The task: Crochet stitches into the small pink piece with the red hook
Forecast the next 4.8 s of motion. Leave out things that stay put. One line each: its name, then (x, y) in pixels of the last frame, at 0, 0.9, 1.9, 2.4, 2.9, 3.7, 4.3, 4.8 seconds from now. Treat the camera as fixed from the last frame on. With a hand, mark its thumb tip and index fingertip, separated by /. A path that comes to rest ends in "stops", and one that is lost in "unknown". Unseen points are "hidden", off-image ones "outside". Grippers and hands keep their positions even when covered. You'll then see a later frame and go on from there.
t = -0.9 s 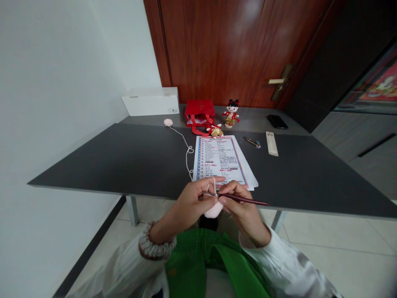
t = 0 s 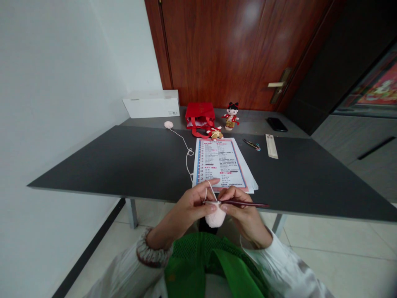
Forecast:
small pink crochet piece: (215, 215) (220, 227) (219, 227) (216, 215) (216, 204) (215, 204) (226, 213) (213, 236)
red crochet hook: (238, 204) (240, 208) (237, 209) (233, 200) (230, 190) (231, 190) (242, 197) (229, 214)
left hand: (220, 207)/(220, 182) (150, 181)/(163, 177) (200, 209)/(188, 216) (217, 173)/(214, 161) (220, 182)/(217, 165) (217, 174)/(221, 167) (213, 179)/(225, 195) (190, 164)/(206, 164)
right hand: (220, 206)/(224, 203) (230, 217)/(231, 210) (226, 217)/(228, 211) (224, 207)/(225, 201) (222, 197)/(224, 193) (222, 195)/(223, 193) (234, 202)/(236, 199) (220, 225)/(221, 217)

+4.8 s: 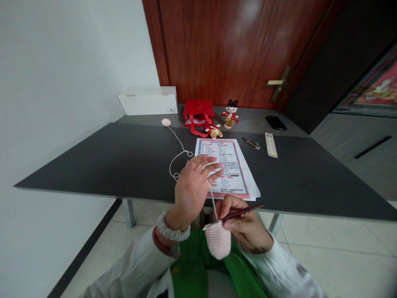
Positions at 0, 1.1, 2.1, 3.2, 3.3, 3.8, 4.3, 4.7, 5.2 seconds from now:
small pink crochet piece: (218, 240) (228, 224) (223, 218) (213, 210) (213, 210) (212, 209) (210, 207) (209, 205) (209, 203)
red crochet hook: (234, 215) (239, 204) (243, 205) (235, 200) (234, 200) (248, 202) (253, 211) (246, 233) (245, 229)
left hand: (191, 161)/(208, 161) (215, 203)/(209, 215) (221, 208)/(223, 190) (213, 206)/(218, 191) (213, 206)/(217, 190) (213, 207)/(216, 199) (211, 204)/(210, 203) (209, 202)/(209, 205) (210, 201)/(208, 205)
right hand: (225, 228)/(226, 218) (237, 211)/(237, 207) (229, 210)/(231, 206) (226, 199)/(230, 202) (225, 199)/(230, 202) (231, 200)/(234, 205) (232, 207)/(236, 210) (225, 219)/(224, 226) (224, 214)/(226, 220)

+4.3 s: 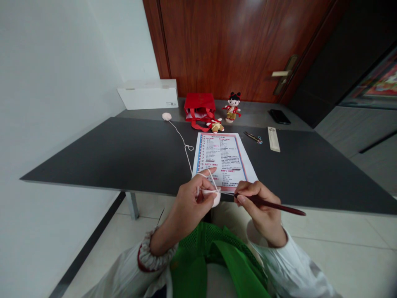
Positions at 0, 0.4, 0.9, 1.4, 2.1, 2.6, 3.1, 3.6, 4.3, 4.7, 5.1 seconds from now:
small pink crochet piece: (215, 198) (213, 196) (213, 194) (219, 205) (213, 194) (212, 194) (212, 198) (217, 200) (213, 202) (211, 213) (208, 221)
red crochet hook: (261, 202) (254, 224) (252, 220) (245, 226) (255, 210) (253, 222) (258, 200) (252, 206) (257, 203) stops
left hand: (216, 195)/(214, 194) (213, 193)/(213, 196) (214, 192)/(212, 196) (224, 198)/(223, 179) (214, 190)/(213, 194) (212, 190)/(213, 194) (213, 194)/(216, 196) (220, 194)/(219, 196) (218, 197)/(221, 184) (217, 208)/(226, 194) (215, 216)/(226, 205)
right hand: (238, 198)/(242, 201) (230, 210)/(230, 216) (229, 205)/(231, 210) (229, 205)/(222, 209) (235, 202)/(239, 205) (231, 211)/(230, 215) (238, 195)/(243, 201) (232, 195)/(236, 202) (238, 199)/(241, 200) (239, 205)/(243, 205) (241, 211)/(246, 209)

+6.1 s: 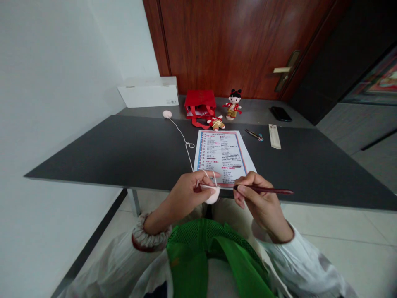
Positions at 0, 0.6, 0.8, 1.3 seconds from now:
red crochet hook: (256, 190) (258, 211) (247, 220) (239, 221)
right hand: (238, 187)/(242, 191) (233, 199)/(237, 203) (228, 205)/(230, 212) (225, 204)/(217, 210)

